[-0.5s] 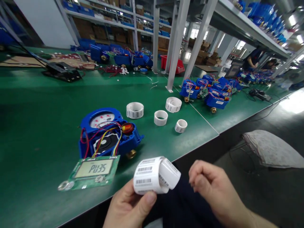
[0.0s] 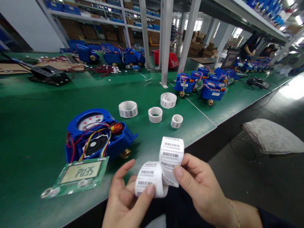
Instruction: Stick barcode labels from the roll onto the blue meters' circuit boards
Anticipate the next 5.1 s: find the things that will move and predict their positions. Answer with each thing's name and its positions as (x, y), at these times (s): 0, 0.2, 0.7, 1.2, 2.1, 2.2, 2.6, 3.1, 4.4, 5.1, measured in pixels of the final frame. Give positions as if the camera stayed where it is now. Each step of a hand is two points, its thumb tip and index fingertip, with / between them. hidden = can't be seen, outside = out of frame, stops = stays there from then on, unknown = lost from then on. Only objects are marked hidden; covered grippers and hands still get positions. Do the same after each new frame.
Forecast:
barcode label roll with loose end: (158, 172) (162, 173) (152, 177) (148, 169) (140, 185) (140, 186) (134, 202) hidden (1, 189) (1, 189)
green circuit board with LCD: (80, 175) (80, 175) (80, 175) (80, 175) (80, 175) (80, 175) (80, 175) (80, 175) (103, 136) (115, 129)
single barcode label: hidden hidden hidden hidden hidden hidden (150, 197) (127, 163) hidden hidden
left hand: (155, 182)/(132, 162) (158, 183)/(159, 174) (152, 174)/(157, 184) (154, 174)/(160, 172) (151, 171)/(159, 168) (150, 172)/(160, 168) (145, 181)/(157, 176) unknown
right hand: (173, 169)/(166, 171) (171, 176)/(165, 181) (162, 178)/(161, 175) (165, 173)/(156, 164) (162, 183)/(148, 184) (162, 185)/(148, 185) (164, 195)/(151, 206) (117, 215)/(128, 190) (116, 133)/(124, 130) (128, 127)/(128, 121)

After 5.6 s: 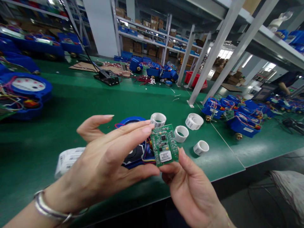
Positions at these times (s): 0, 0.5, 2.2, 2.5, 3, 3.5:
green circuit board with LCD: (164, 145) (165, 143) (165, 140) (147, 122) (152, 125) (154, 126)
single barcode label: hidden (188, 137) (168, 177) (155, 180) (146, 170) (147, 168)
left hand: (155, 166)/(154, 131) (150, 162)/(149, 134) (155, 162)/(152, 129) (153, 151)/(135, 121) (155, 153)/(136, 120) (155, 149)/(135, 120)
right hand: (177, 147)/(169, 142) (197, 153)/(189, 146) (169, 171)/(179, 178) (164, 180)/(163, 183) (157, 167)/(154, 174) (156, 166)/(155, 172)

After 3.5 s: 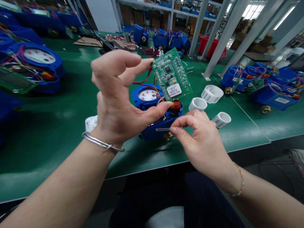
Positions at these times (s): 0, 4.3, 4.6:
blue water meter: (157, 114) hidden (257, 90)
green circuit board with LCD: (171, 75) hidden (256, 103)
right hand: (173, 128)/(171, 133) (281, 112)/(273, 114) (282, 102)/(273, 103)

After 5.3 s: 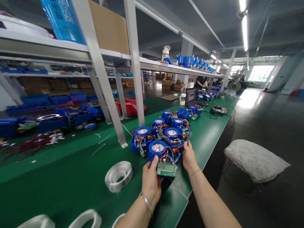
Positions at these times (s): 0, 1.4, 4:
blue water meter: (163, 154) (156, 188) (156, 188)
green circuit board with LCD: (167, 169) (152, 222) (152, 222)

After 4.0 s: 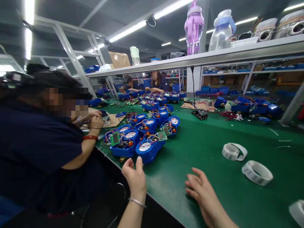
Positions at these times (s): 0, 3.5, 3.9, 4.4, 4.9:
blue water meter: (150, 148) (243, 175) (247, 181) stops
green circuit board with LCD: (161, 136) (233, 196) (240, 202) (240, 204) (249, 209)
left hand: (139, 158)/(131, 155) (223, 148)/(223, 150) (211, 184)/(213, 176) (223, 204)/(223, 184) (234, 214)/(228, 188)
right hand: (192, 174)/(191, 171) (240, 216)/(243, 194) (257, 227)/(269, 204) outside/(279, 210) outside/(287, 215)

